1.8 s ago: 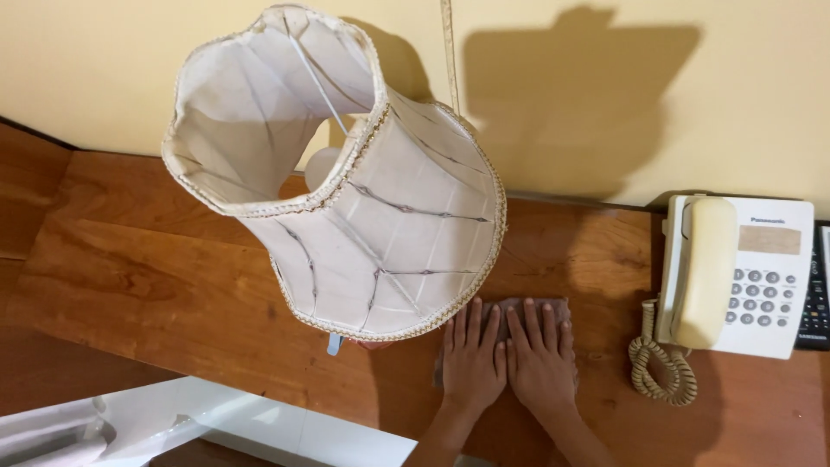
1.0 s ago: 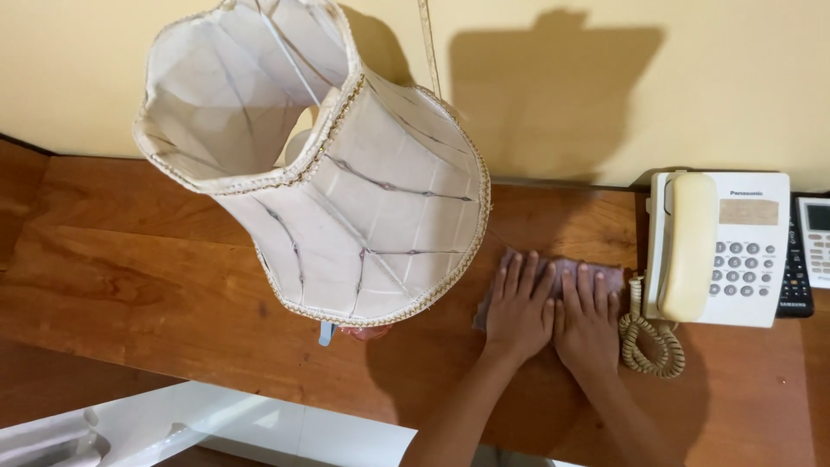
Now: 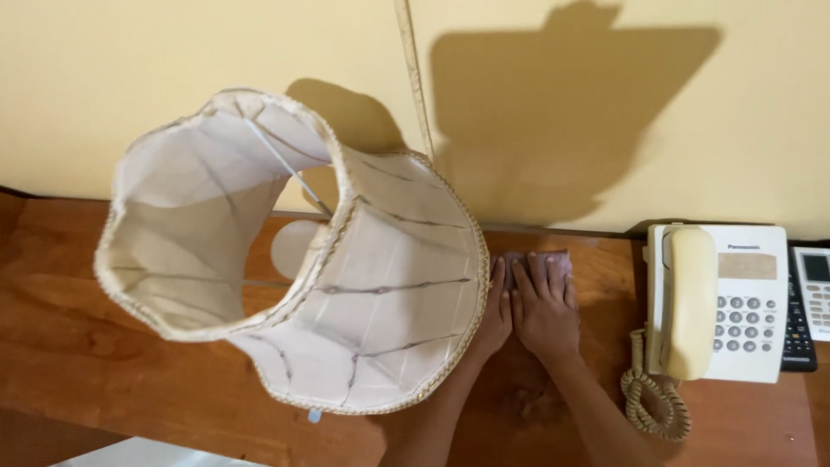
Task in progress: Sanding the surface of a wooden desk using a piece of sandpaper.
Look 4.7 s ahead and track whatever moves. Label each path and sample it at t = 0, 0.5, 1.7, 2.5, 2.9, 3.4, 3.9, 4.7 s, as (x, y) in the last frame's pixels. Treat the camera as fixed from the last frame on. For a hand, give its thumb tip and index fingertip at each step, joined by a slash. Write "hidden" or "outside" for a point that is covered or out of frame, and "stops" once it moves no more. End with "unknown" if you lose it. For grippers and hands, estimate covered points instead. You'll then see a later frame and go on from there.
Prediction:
purplish-brown sandpaper sheet: (514, 288) (554, 273) (507, 295) (545, 316) (518, 375) (503, 339) (510, 270) (548, 288)
left hand: (497, 290)/(495, 255) (550, 277)/(553, 243) (502, 306)/(491, 265) (542, 317)/(545, 280) (513, 378)/(505, 337) (494, 340)/(483, 304) (492, 277)/(486, 245) (546, 287)/(544, 253)
right hand: (514, 293)/(513, 262) (559, 272)/(576, 246) (510, 297)/(507, 264) (551, 319)/(563, 289) (522, 376)/(532, 340) (501, 340)/(511, 306) (506, 277)/(512, 246) (555, 289)/(569, 260)

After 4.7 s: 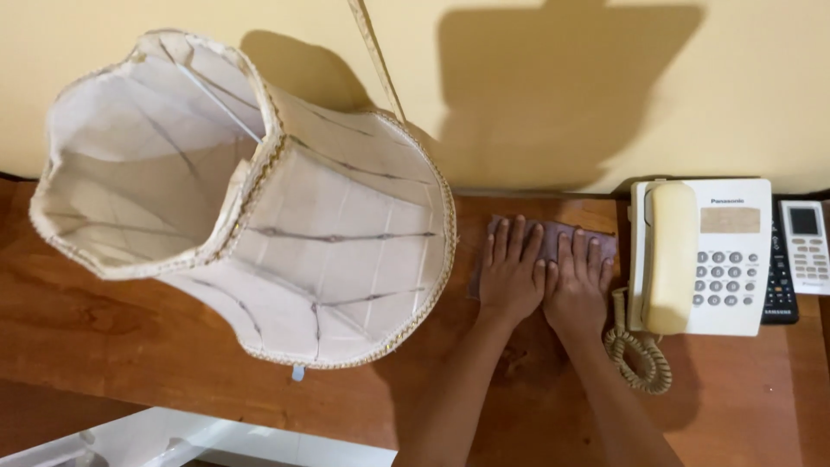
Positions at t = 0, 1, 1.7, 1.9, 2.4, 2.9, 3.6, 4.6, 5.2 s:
purplish-brown sandpaper sheet: (545, 263) (479, 320) (496, 342) (527, 369) (532, 302) (542, 255) (517, 280) (501, 262) (506, 237)
left hand: (543, 262)/(540, 228) (474, 324)/(470, 289) (494, 347)/(483, 309) (525, 377)/(516, 336) (530, 302)/(535, 268) (536, 250)/(536, 219) (514, 283)/(499, 246) (489, 262)/(481, 226) (498, 236)/(487, 202)
right hand: (551, 264)/(564, 234) (483, 325)/(493, 290) (501, 348)/(507, 311) (532, 378)/(542, 341) (538, 305)/(550, 274) (546, 254)/(564, 223) (521, 280)/(525, 246) (504, 269)/(501, 237) (506, 243)/(508, 211)

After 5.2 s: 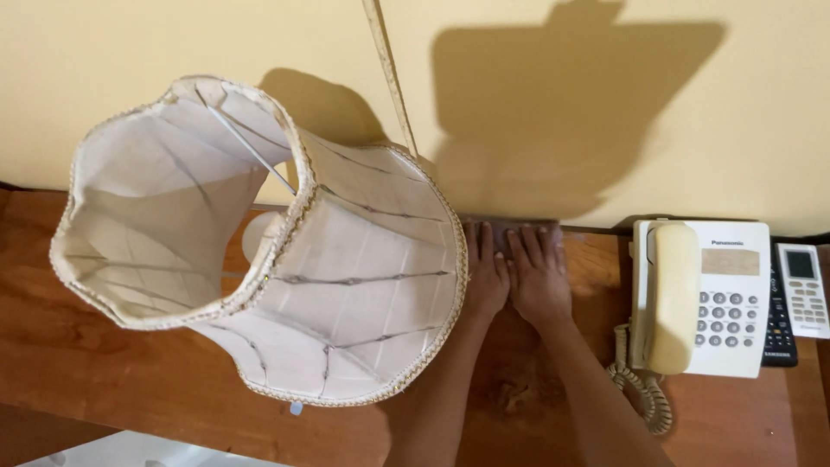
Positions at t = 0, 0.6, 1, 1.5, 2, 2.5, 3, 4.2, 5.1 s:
purplish-brown sandpaper sheet: (506, 256) (540, 303) (516, 370) (481, 339) (525, 284) (511, 363) (504, 287) (520, 359) (539, 270)
left hand: (498, 254)/(488, 220) (535, 298)/(538, 265) (512, 371)/(507, 333) (475, 336)/(471, 301) (525, 281)/(526, 248) (508, 364)/(501, 326) (492, 293)/(490, 268) (515, 362)/(506, 323) (537, 268)/(534, 234)
right hand: (506, 261)/(509, 230) (545, 309)/(563, 279) (520, 378)/(535, 342) (485, 344)/(494, 309) (533, 294)/(541, 262) (516, 368)/(522, 332) (504, 293)/(508, 261) (525, 361)/(542, 326) (547, 270)/(567, 242)

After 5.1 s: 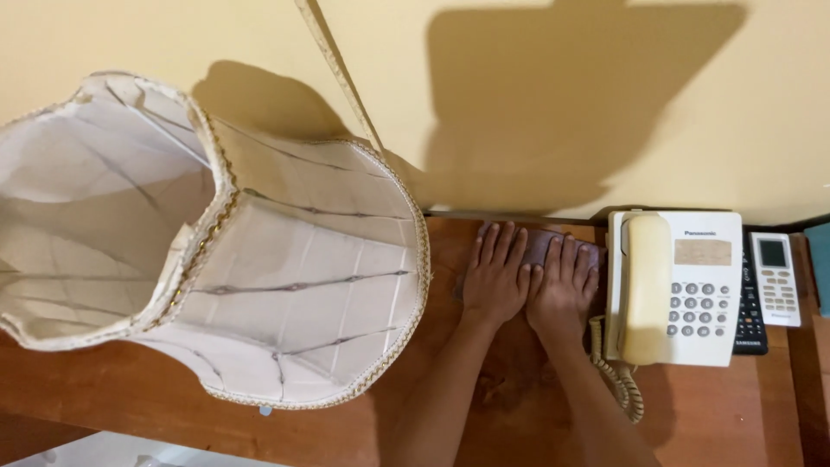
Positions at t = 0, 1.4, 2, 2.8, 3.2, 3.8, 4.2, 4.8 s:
purplish-brown sandpaper sheet: (529, 267) (489, 297) (490, 251) (458, 359) (491, 313) (527, 282) (504, 334) (449, 339)
left hand: (528, 265)/(525, 231) (478, 293)/(473, 255) (485, 247)/(468, 226) (457, 363)/(437, 326) (487, 310)/(479, 275) (528, 278)/(527, 245) (501, 334)/(495, 295) (445, 340)/(431, 310)
right hand: (538, 267)/(557, 238) (493, 304)/(495, 272) (485, 256)/(488, 225) (464, 364)/(465, 327) (496, 316)/(493, 283) (533, 284)/(553, 256) (511, 339)/(528, 305) (451, 338)/(459, 301)

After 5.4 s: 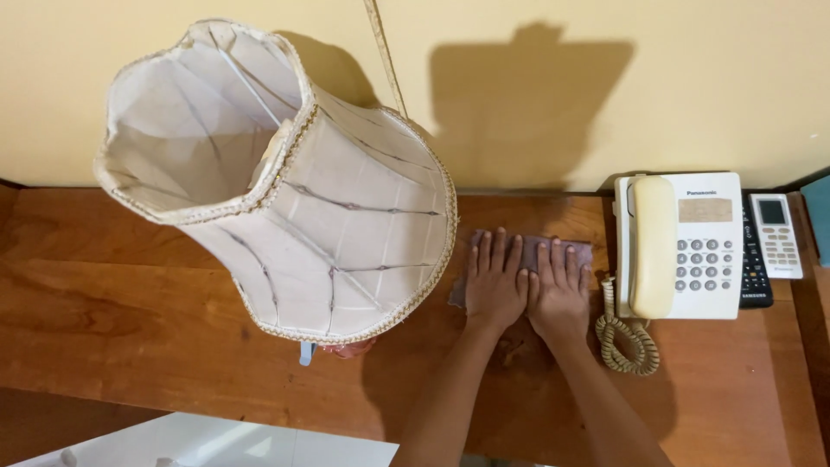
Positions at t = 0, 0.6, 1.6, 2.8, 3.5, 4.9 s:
purplish-brown sandpaper sheet: (523, 274) (503, 345) (520, 249) (497, 284) (534, 265) (529, 243)
left hand: (526, 270)/(519, 237) (499, 346)/(486, 309) (518, 245)/(510, 216) (494, 290)/(475, 251) (535, 268)/(525, 230) (530, 238)/(514, 210)
right hand: (531, 274)/(543, 244) (507, 349)/(519, 314) (530, 251)/(544, 223) (501, 289)/(501, 255) (543, 268)/(557, 239) (535, 242)/(549, 212)

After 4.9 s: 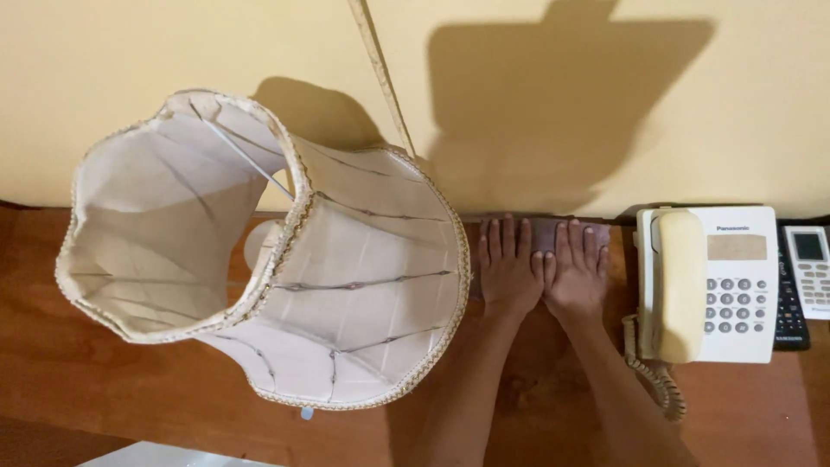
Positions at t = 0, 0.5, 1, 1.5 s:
purplish-brown sandpaper sheet: (541, 257) (546, 304) (493, 358) (504, 312)
left hand: (542, 252)/(525, 222) (549, 308)/(546, 270) (492, 360)/(479, 321) (509, 312)/(490, 275)
right hand: (547, 257)/(562, 225) (555, 312)/(572, 278) (499, 361)/(511, 324) (514, 315)/(516, 279)

